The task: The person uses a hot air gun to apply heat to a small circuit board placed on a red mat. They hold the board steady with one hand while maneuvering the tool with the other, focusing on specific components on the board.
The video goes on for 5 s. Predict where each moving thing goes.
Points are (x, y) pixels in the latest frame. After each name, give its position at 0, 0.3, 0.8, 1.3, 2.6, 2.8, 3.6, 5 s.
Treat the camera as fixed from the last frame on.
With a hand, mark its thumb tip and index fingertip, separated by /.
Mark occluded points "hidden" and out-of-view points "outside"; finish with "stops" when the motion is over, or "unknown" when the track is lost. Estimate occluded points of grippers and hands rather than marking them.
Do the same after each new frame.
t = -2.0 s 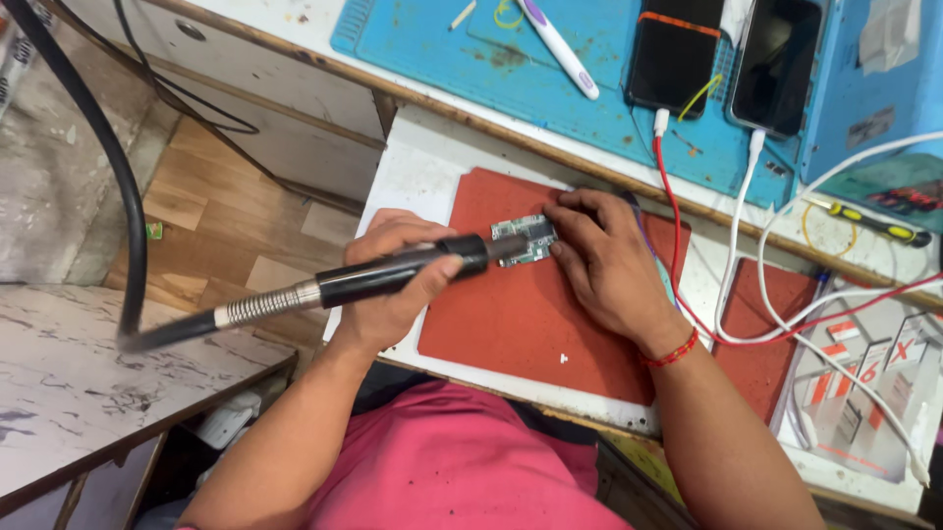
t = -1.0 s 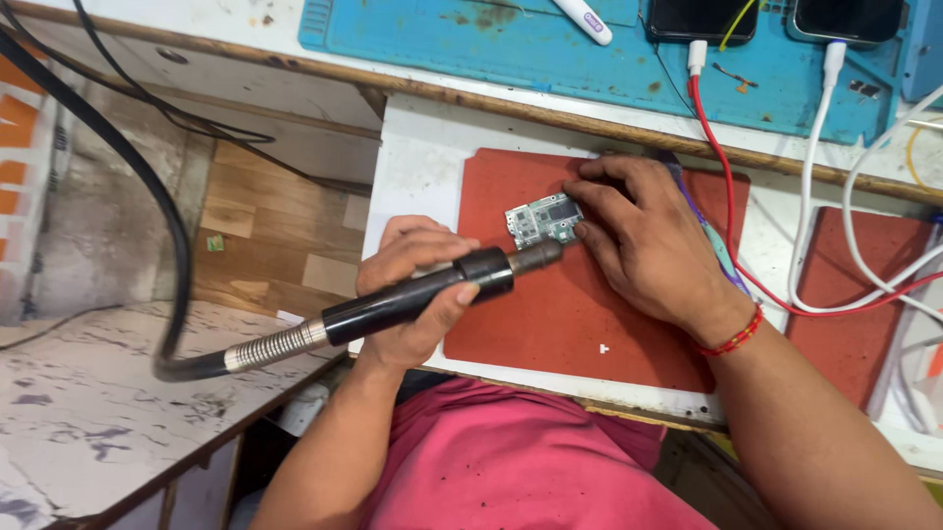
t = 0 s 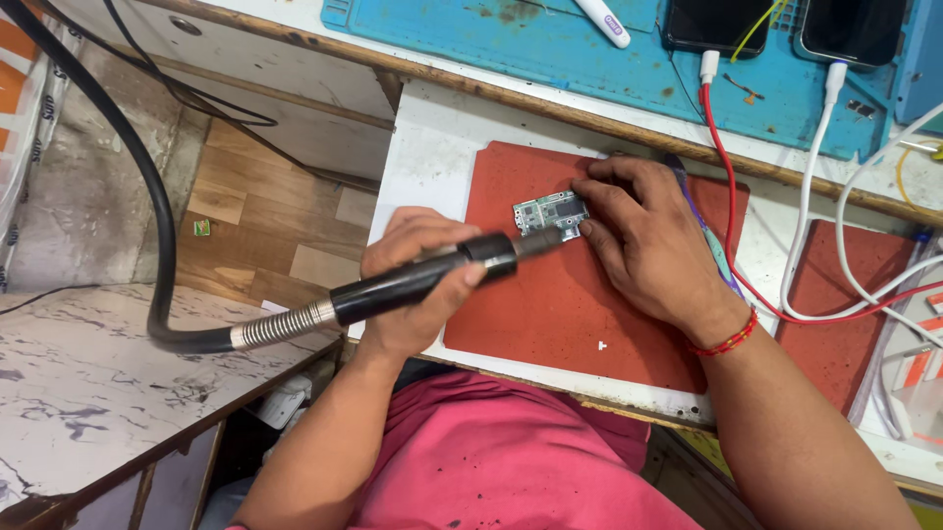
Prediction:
black hot air gun: (423, 281) (418, 267) (420, 269) (413, 264) (425, 279) (414, 266) (421, 274) (422, 271)
left hand: (483, 269)/(471, 236) (475, 247)/(457, 218) (479, 249)/(461, 222) (470, 242)/(454, 216) (484, 273)/(471, 241) (471, 250)/(454, 223) (479, 262)/(469, 238) (480, 256)/(466, 231)

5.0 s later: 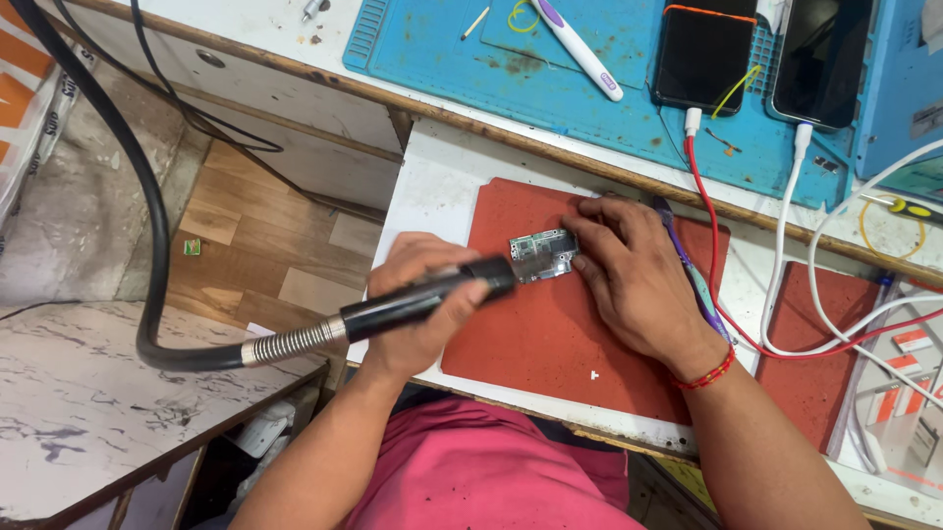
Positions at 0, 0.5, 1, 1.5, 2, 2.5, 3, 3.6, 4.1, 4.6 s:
black hot air gun: (427, 300) (413, 292) (413, 293) (404, 291) (411, 290) (420, 302) (419, 302) (420, 297) (406, 285) (411, 288)
small green circuit board: (544, 255) (543, 256) (543, 258) (543, 258) (546, 257) (544, 253) (540, 254) (543, 255) (543, 255) (562, 242)
left hand: (483, 289)/(469, 264) (465, 269)/(449, 247) (468, 275)/(455, 251) (454, 270)/(446, 249) (463, 274)/(457, 247) (475, 295)/(472, 267) (477, 296)/(466, 264) (472, 281)/(460, 260) (454, 264)/(444, 245) (461, 265)/(450, 246)
right hand: (578, 265)/(569, 221) (576, 262)/(571, 219) (581, 260)/(569, 220) (582, 261)/(570, 221) (580, 264)/(566, 225) (577, 265)/(574, 220) (574, 266)/(568, 223) (577, 263)/(572, 222) (576, 262)/(571, 223) (588, 261)/(580, 202)

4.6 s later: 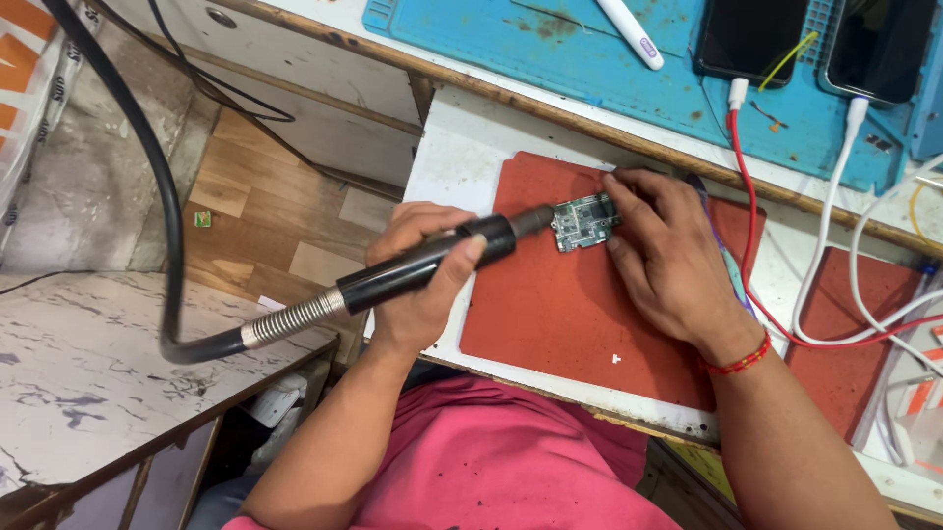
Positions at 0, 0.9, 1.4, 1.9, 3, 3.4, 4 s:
small green circuit board: (585, 222) (582, 231) (577, 227) (561, 235) (568, 223) stops
left hand: (480, 244)/(468, 223) (474, 248)/(459, 221) (487, 270)/(476, 239) (494, 277)/(484, 236) (490, 272)/(484, 243) (484, 264)/(474, 237) (472, 251)/(461, 224)
right hand: (612, 244)/(607, 180) (610, 250)/(610, 193) (608, 237)/(607, 191) (595, 251)/(599, 208) (601, 240)/(600, 194) stops

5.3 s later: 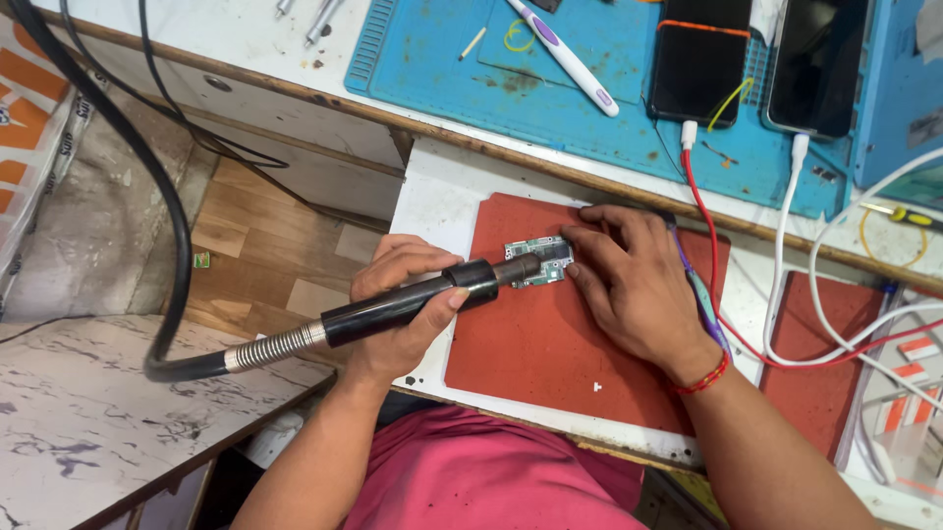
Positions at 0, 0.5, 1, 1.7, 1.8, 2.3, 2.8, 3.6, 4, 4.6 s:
black hot air gun: (410, 305) (413, 301) (405, 294) (397, 290) (407, 307) (410, 309) (393, 312) (404, 320) (401, 315) (409, 305)
small green circuit board: (539, 261) (540, 260) (540, 260) (550, 246) (549, 244) (549, 249) (549, 251) (548, 250) (548, 252) (537, 271)
left hand: (467, 296)/(452, 265) (470, 290)/(457, 265) (464, 280)/(444, 250) (453, 272)/(436, 249) (465, 300)/(451, 266) (466, 298)/(450, 269) (450, 303)/(438, 280) (463, 310)/(448, 278) (460, 311)/(447, 281) (467, 293)/(447, 262)
right hand: (574, 271)/(570, 230) (573, 270)/(571, 230) (574, 268)/(570, 230) (584, 256)/(582, 216) (584, 256)/(585, 215) (585, 259)/(582, 219) (581, 267)/(567, 217) (581, 264)/(583, 222) (581, 262)/(579, 223) (571, 282)/(567, 246)

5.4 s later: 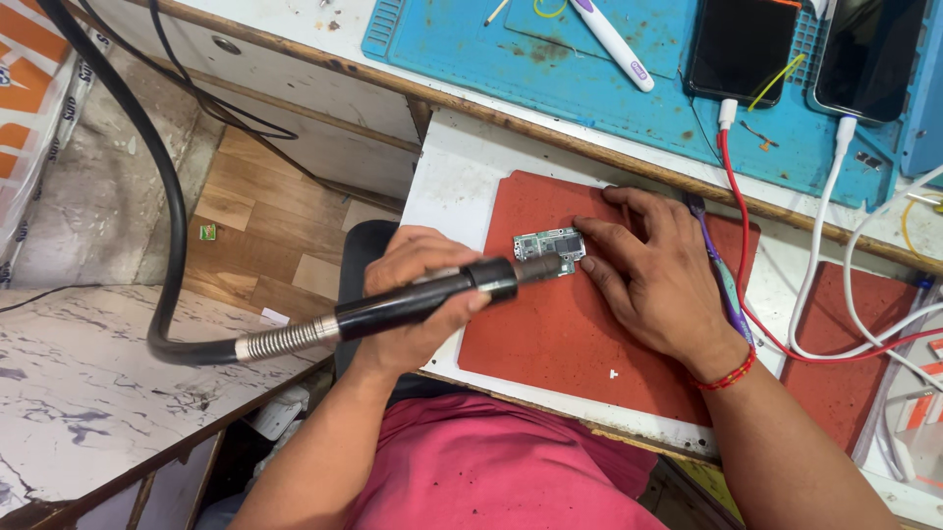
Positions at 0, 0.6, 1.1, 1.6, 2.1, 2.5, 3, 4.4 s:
black hot air gun: (426, 300) (425, 302) (428, 308) (428, 311) (417, 294) (417, 297) (405, 290) (423, 291)
small green circuit board: (550, 252) (558, 241) (555, 241) (568, 237) (567, 238) (568, 235) (567, 236) (555, 249)
left hand: (488, 296)/(475, 263) (487, 302)/(473, 264) (489, 312)/(474, 268) (491, 310)/(474, 271) (477, 280)/(456, 247) (476, 287)/(457, 257) (462, 273)/(442, 246) (485, 288)/(464, 255)
right hand: (588, 261)/(581, 221) (591, 253)/(587, 215) (595, 254)/(587, 213) (604, 247)/(601, 205) (603, 250)/(598, 207) (605, 243)/(602, 204) (603, 244)/(600, 204) (591, 260)/(586, 219)

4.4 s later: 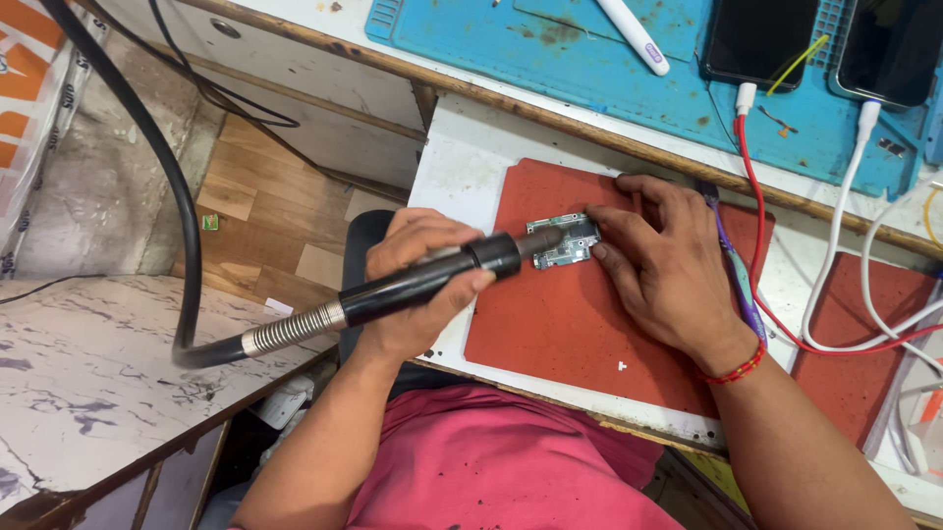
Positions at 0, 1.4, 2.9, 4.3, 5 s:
left hand: (492, 278)/(470, 245) (495, 296)/(480, 266) (492, 297)/(477, 259) (492, 277)/(472, 247) (487, 257)/(463, 228)

